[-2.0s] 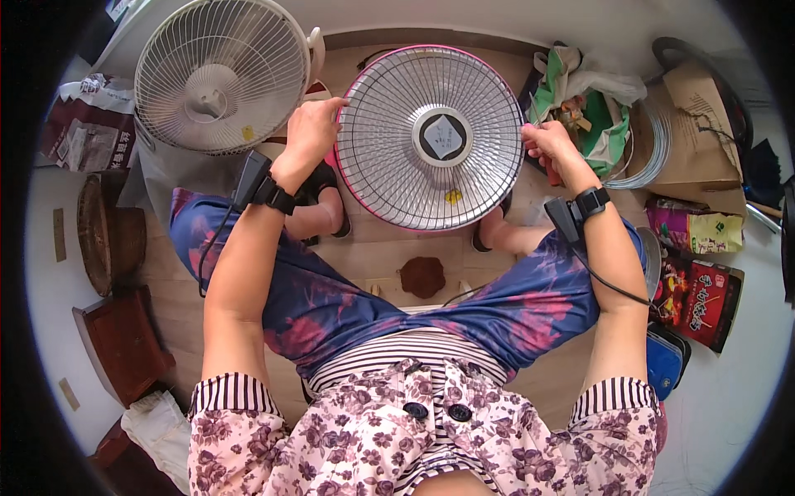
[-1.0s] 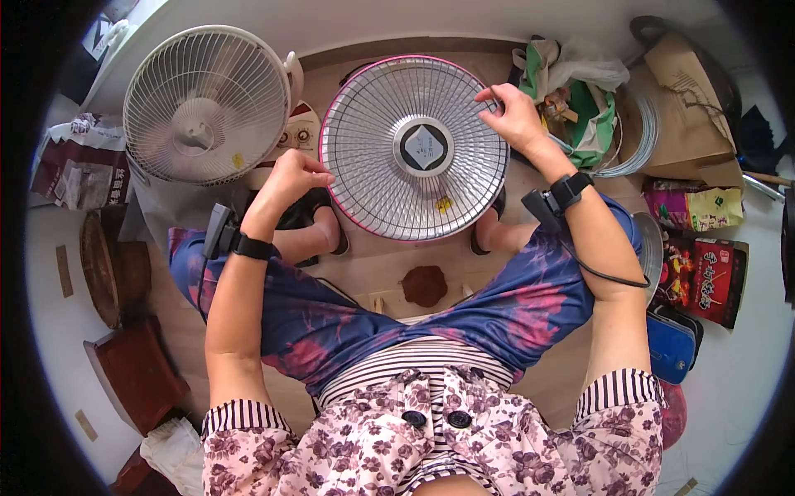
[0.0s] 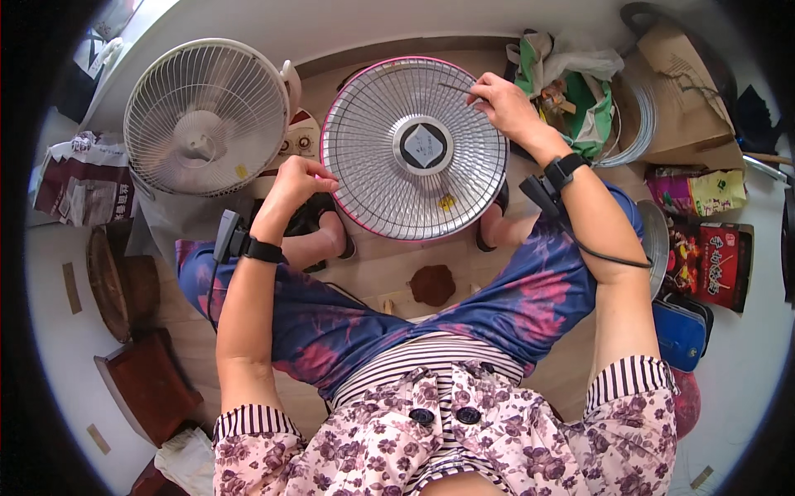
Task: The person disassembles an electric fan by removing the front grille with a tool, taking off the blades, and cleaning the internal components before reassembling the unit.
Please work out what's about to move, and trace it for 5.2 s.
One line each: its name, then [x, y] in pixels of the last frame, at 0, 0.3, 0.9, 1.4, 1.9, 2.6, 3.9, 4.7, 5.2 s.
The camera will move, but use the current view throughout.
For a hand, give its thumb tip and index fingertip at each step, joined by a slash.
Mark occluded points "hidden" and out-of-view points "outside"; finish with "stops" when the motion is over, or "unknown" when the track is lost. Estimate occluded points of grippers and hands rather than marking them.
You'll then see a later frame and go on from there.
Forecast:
round wire front grille with black and silver center badge: [421, 145] [421, 145] [419, 136] [415, 145] [405, 146] [407, 145] [415, 146] stops
screwdriver with red handle: [467, 93] [464, 91] [478, 93] [486, 135] [470, 141] [471, 145] [466, 129] [470, 141] [469, 142]
left hand: [333, 184]/[330, 177] [333, 178]/[328, 174] [324, 139]/[314, 154] [343, 107]/[317, 118] [338, 105]/[315, 113] [350, 98]/[328, 101] [325, 173]/[323, 149] [315, 161]/[320, 144] [313, 159]/[321, 141]
right hand: [478, 103]/[472, 97] [475, 100]/[472, 95] [486, 96]/[485, 92] [492, 140]/[496, 135] [478, 146]/[484, 142] [477, 153]/[481, 149] [483, 126]/[471, 112] [482, 149]/[479, 132] [481, 147]/[477, 130]

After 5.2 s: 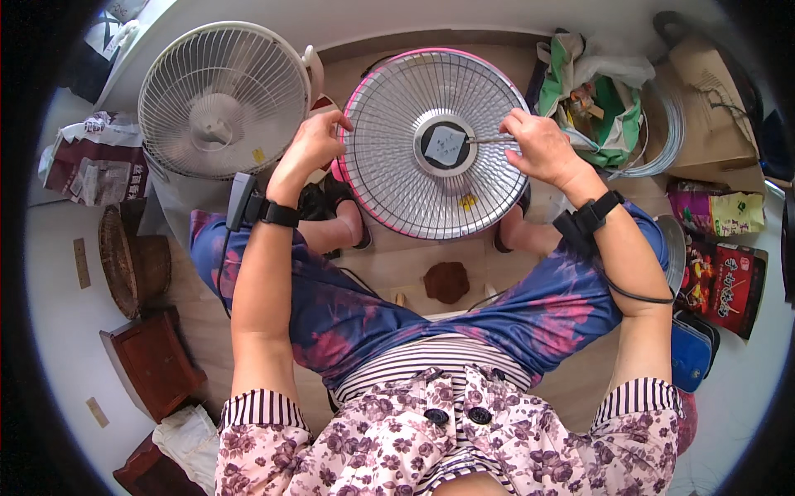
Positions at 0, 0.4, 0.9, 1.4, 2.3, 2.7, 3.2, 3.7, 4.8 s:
screwdriver with red handle: [499, 140] [498, 135] [498, 137] [496, 137] [497, 133] [496, 135] [502, 133] [564, 88] [549, 80]
left hand: [338, 146]/[346, 128] [339, 145]/[339, 123] [342, 155]/[342, 140] [343, 153]/[342, 141] [344, 158]/[341, 145] [346, 156]/[344, 144] [347, 155]/[344, 144] [344, 151]/[336, 138] [311, 111]/[316, 100]
right hand: [511, 146]/[509, 128] [510, 146]/[507, 127] [510, 147]/[507, 128] [510, 147]/[508, 130] [513, 140]/[511, 127] [511, 143]/[507, 124] [511, 140]/[508, 123] [541, 86]/[541, 91] [535, 90]/[539, 90]

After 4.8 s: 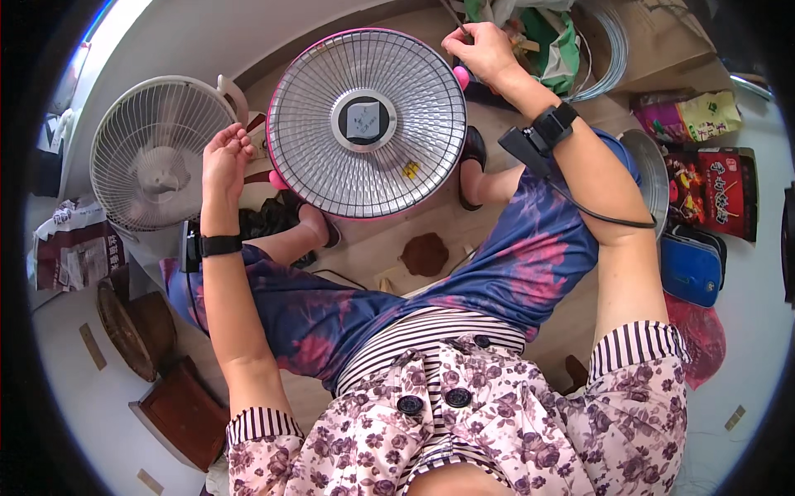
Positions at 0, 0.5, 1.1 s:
left hand: [240, 133]/[243, 121] [245, 117]/[253, 108] [244, 113]/[260, 111]

